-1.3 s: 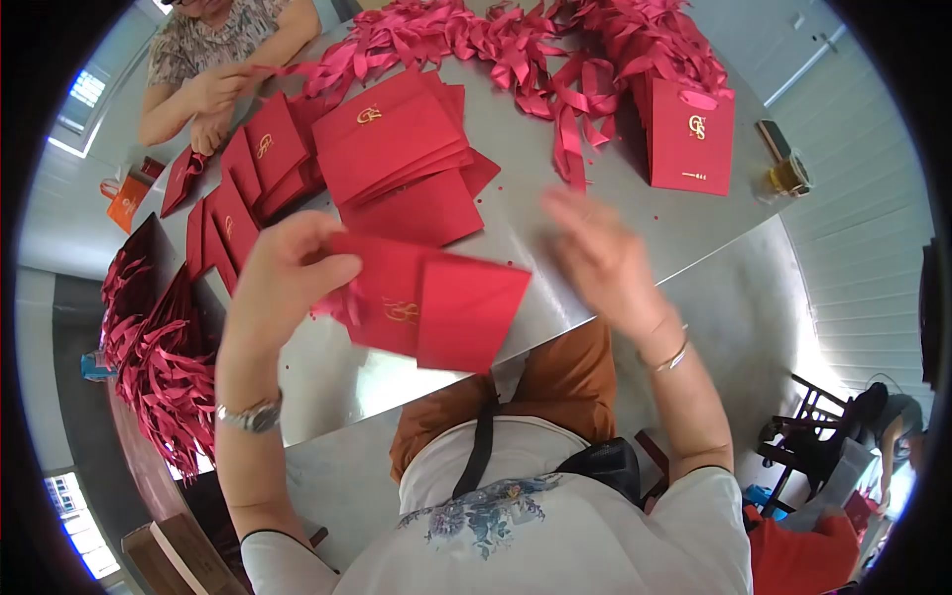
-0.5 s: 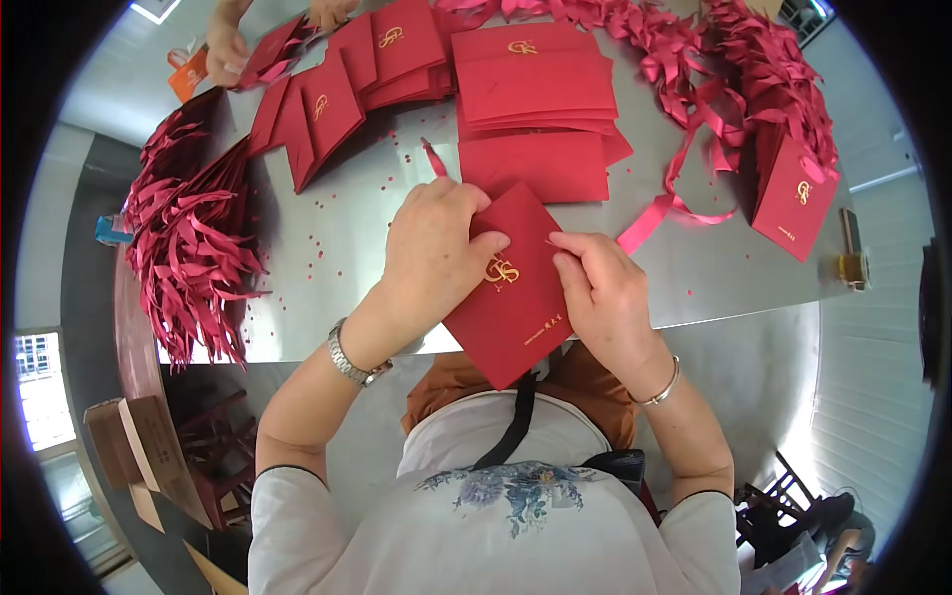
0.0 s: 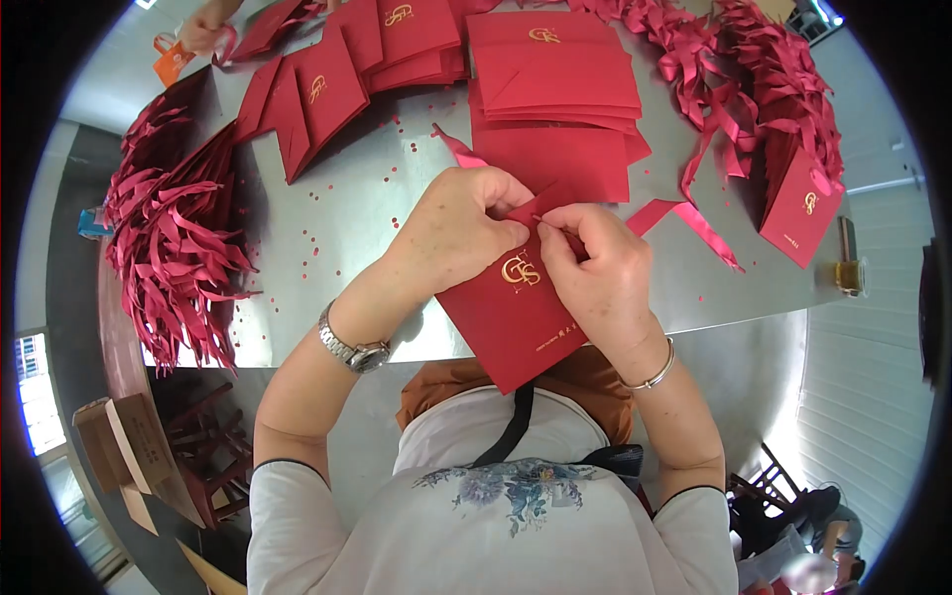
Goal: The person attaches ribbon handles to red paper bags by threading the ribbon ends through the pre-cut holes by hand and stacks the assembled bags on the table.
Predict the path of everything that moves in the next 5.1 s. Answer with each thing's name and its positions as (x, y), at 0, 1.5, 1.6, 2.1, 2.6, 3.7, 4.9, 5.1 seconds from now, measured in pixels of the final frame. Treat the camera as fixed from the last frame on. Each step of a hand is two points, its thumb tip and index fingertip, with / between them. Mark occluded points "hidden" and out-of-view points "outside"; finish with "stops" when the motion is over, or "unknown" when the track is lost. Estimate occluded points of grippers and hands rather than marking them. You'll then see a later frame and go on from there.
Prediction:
red paper bag with gold logo: (521, 295) (525, 311) (531, 313) (544, 310) (517, 249) (553, 262) (548, 266) (545, 270)
pink satin ribbon: (672, 208) (653, 211) (565, 247) (578, 242) (623, 220) (640, 210) (586, 195) (589, 193)
left hand: (515, 230)/(526, 211) (508, 221)/(515, 216) (481, 189)/(486, 180) (490, 265)/(481, 246) (450, 206)/(450, 202) (509, 196)/(507, 193) (492, 235)/(502, 222) (491, 229)/(500, 213)
right hand: (546, 228)/(555, 220) (522, 258)/(546, 223) (535, 261)/(560, 223) (553, 249)/(571, 215) (704, 298)/(704, 254) (535, 272)/(553, 249) (514, 227)/(530, 233) (518, 224)/(530, 232)

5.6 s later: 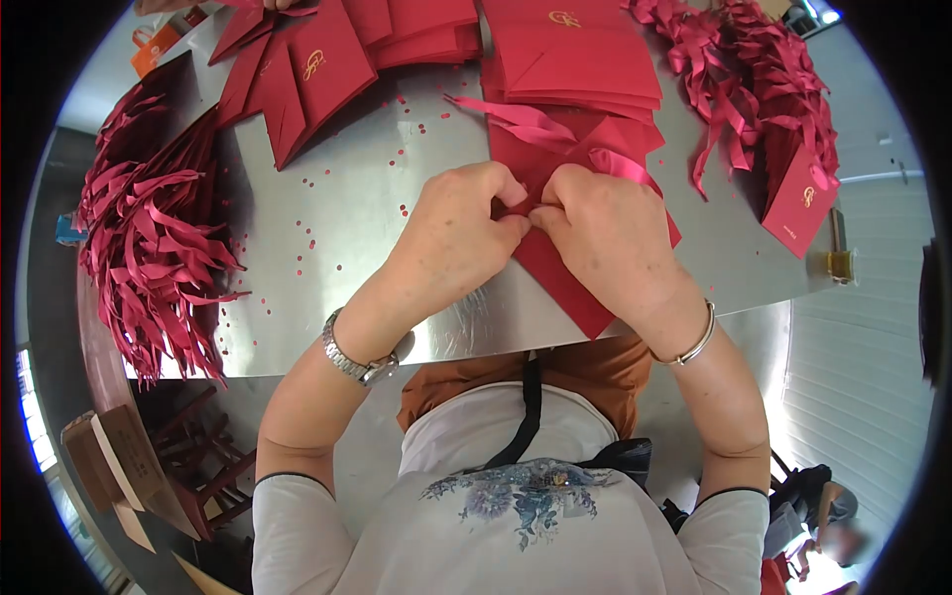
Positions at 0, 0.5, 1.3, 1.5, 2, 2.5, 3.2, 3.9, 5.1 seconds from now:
red paper bag with gold logo: (577, 253) (606, 249) (600, 207) (596, 206) (601, 205) (588, 206) (584, 207) (629, 217) (783, 347)
pink satin ribbon: (617, 165) (654, 189) (626, 222) (589, 206) (611, 192) (549, 174) (545, 174) (600, 179) (814, 302)
left hand: (513, 218)/(507, 204) (530, 196)/(544, 188) (494, 190)/(500, 187) (418, 138)/(418, 134) (515, 126)/(520, 112) (455, 89)/(450, 82) (449, 145)/(448, 144) (500, 215)/(477, 203) (658, 214)/(680, 198)
right hand: (542, 214)/(563, 197) (537, 238)/(566, 208) (566, 304)/(562, 285) (568, 299)/(565, 279) (568, 299)/(565, 279) (567, 301)/(567, 282) (566, 296)/(562, 277) (580, 309)/(573, 288) (784, 328)/(788, 307)

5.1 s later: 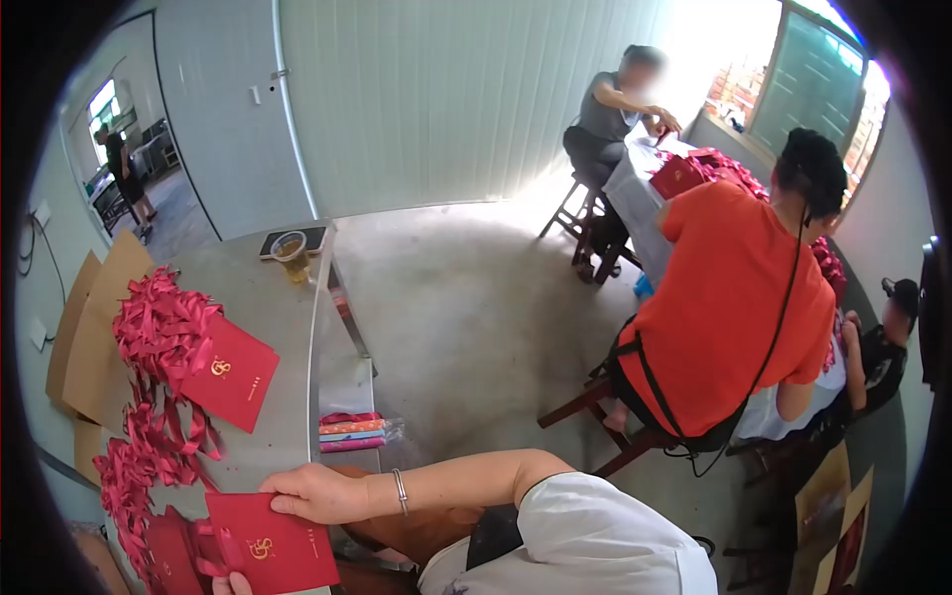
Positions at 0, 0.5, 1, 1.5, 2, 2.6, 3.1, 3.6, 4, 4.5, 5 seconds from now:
red paper bag with gold logo: (272, 543) (284, 521) (248, 367) (235, 376) (231, 368) (226, 359) (235, 373) stops
pink satin ribbon: (228, 547) (238, 525) (217, 347) (213, 361) (210, 351) (206, 340) (211, 345) stops
red paper bag with gold logo: (180, 563) (180, 563) (180, 563) (180, 563) (180, 563) (180, 563) (180, 563) (180, 563) (177, 557) (164, 554) (218, 584)
pink satin ribbon: hidden hidden hidden hidden hidden hidden hidden (215, 505) (200, 495) (192, 526) (194, 537)
stack of flat red paper bags: (176, 553) (176, 553) (176, 553) (176, 553) (176, 553) (176, 553) (176, 553) (176, 553) (194, 562) (183, 566) (190, 583)
left hand: (248, 583)/(235, 568) (229, 542)/(223, 528) outside/(252, 588) outside outside outside outside (265, 589)/(229, 589) (216, 591)/(182, 582) outside/(169, 587) outside
right hand: (275, 507)/(263, 497) (293, 488)/(282, 476) (261, 353)/(266, 326) (244, 430)/(225, 379) unknown

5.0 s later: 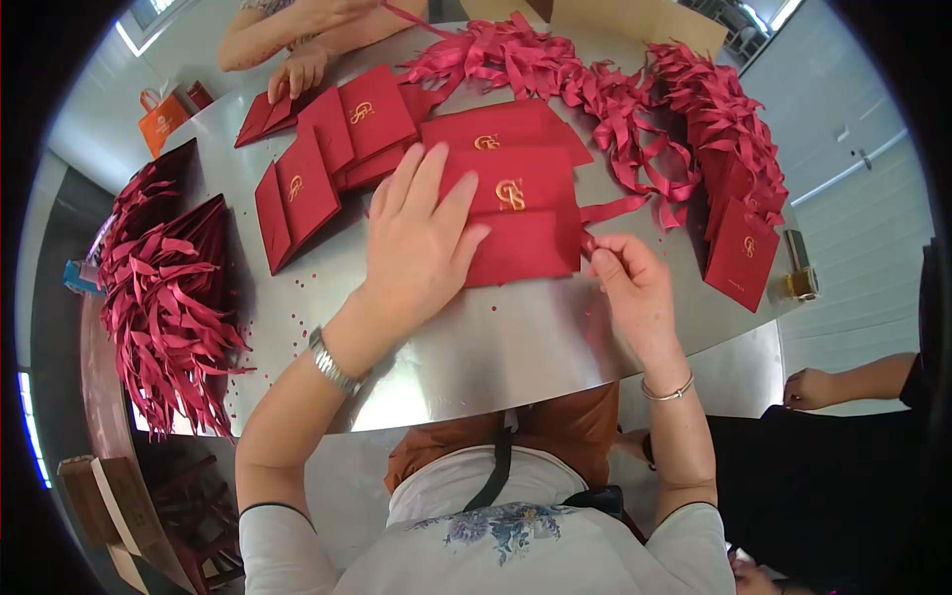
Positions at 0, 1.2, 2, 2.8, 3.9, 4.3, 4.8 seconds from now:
red paper bag with gold logo: (506, 216) (503, 307) (508, 338) (510, 337) (513, 333) (490, 327) (497, 316)
pink satin ribbon: (614, 210) (598, 205) (596, 227) (535, 289) (520, 265) (534, 252) (581, 310)
left hand: (474, 231)/(466, 175) (490, 253)/(496, 228) (492, 284)/(498, 277) (484, 272)/(493, 269) (447, 345)/(438, 330) (418, 319)/(415, 313) (430, 294)/(430, 290)
right hand: (596, 254)/(592, 244) (526, 249)/(531, 252) (515, 270)/(520, 278) (536, 303)/(564, 251) (609, 209)/(599, 193) (633, 237)/(629, 227) (702, 367)/(668, 360)

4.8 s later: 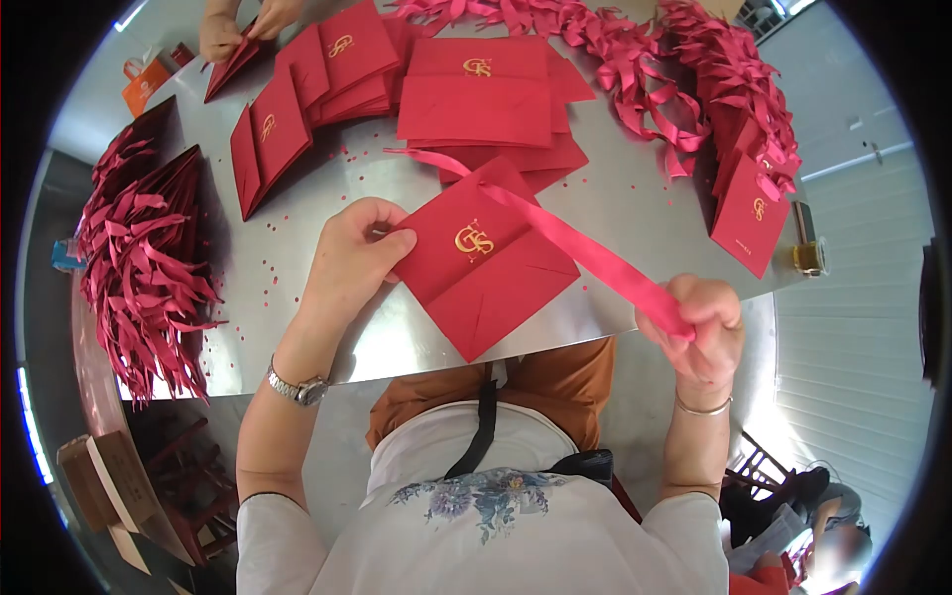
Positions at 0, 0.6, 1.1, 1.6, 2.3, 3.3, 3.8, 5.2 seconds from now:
red paper bag with gold logo: (483, 257) (486, 272) (479, 283) (478, 285) (476, 288) (458, 291) (453, 294) (450, 290)
pink satin ribbon: (580, 247) (535, 216) (533, 222) (526, 221) (519, 222) (510, 215) (497, 215) (440, 243)
left hand: (408, 231)/(408, 228) (423, 232)/(427, 223) (426, 263)/(431, 253) (425, 262)/(428, 246) (415, 266)/(425, 248) (406, 260)/(415, 255) (406, 266)/(419, 246) (409, 260)/(417, 241)
right hand: (720, 326)/(680, 315) (495, 294)/(499, 285) (455, 265)/(465, 263) (449, 263)/(462, 269) (441, 263)/(453, 266) (439, 264)/(451, 266) (432, 260)/(448, 260) (432, 248)/(446, 256)

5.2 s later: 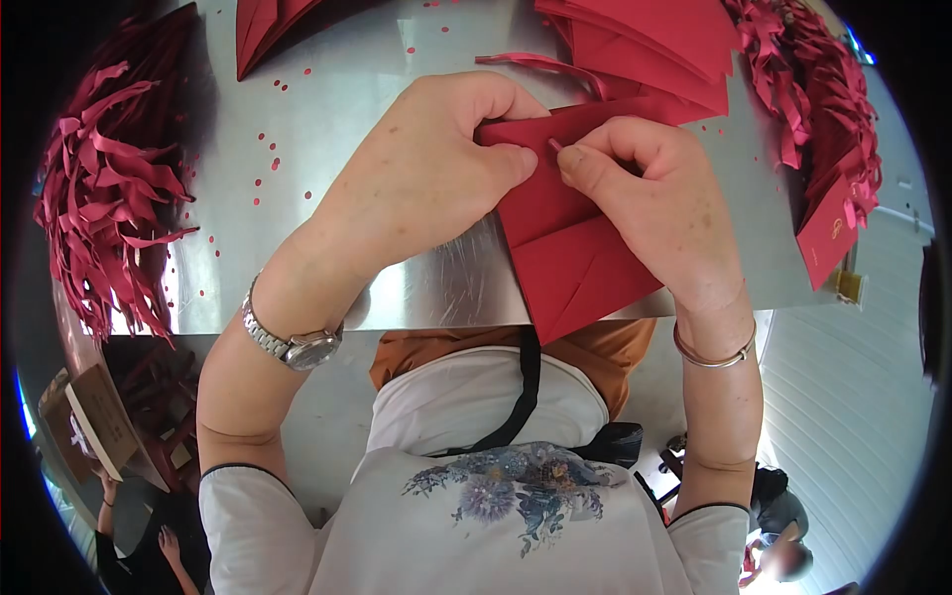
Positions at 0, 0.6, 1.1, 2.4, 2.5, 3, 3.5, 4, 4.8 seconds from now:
red paper bag with gold logo: (573, 220) (582, 215) (578, 210) (625, 190) (625, 187) (615, 183) (607, 187) (617, 192) (626, 193)
pink satin ribbon: (573, 149) (600, 83) (597, 76) (632, 235) (624, 232) (578, 146) (532, 139) hidden hidden
left hand: (517, 160)/(532, 135) (517, 149)/(541, 114) (517, 146)/(548, 107) (498, 152)/(513, 150) (496, 151)/(508, 150) (491, 52)/(514, 27) (479, 47)/(476, 41) (508, 53)/(506, 57) (479, 32)/(465, 29)
right hand: (567, 153)/(571, 168) (581, 155)/(585, 168) (568, 144)/(571, 158) (626, 296)/(712, 239) (602, 289)/(712, 204) (601, 288)/(670, 205) (606, 291)/(653, 217) (623, 274)/(648, 216) (609, 285)/(650, 227)

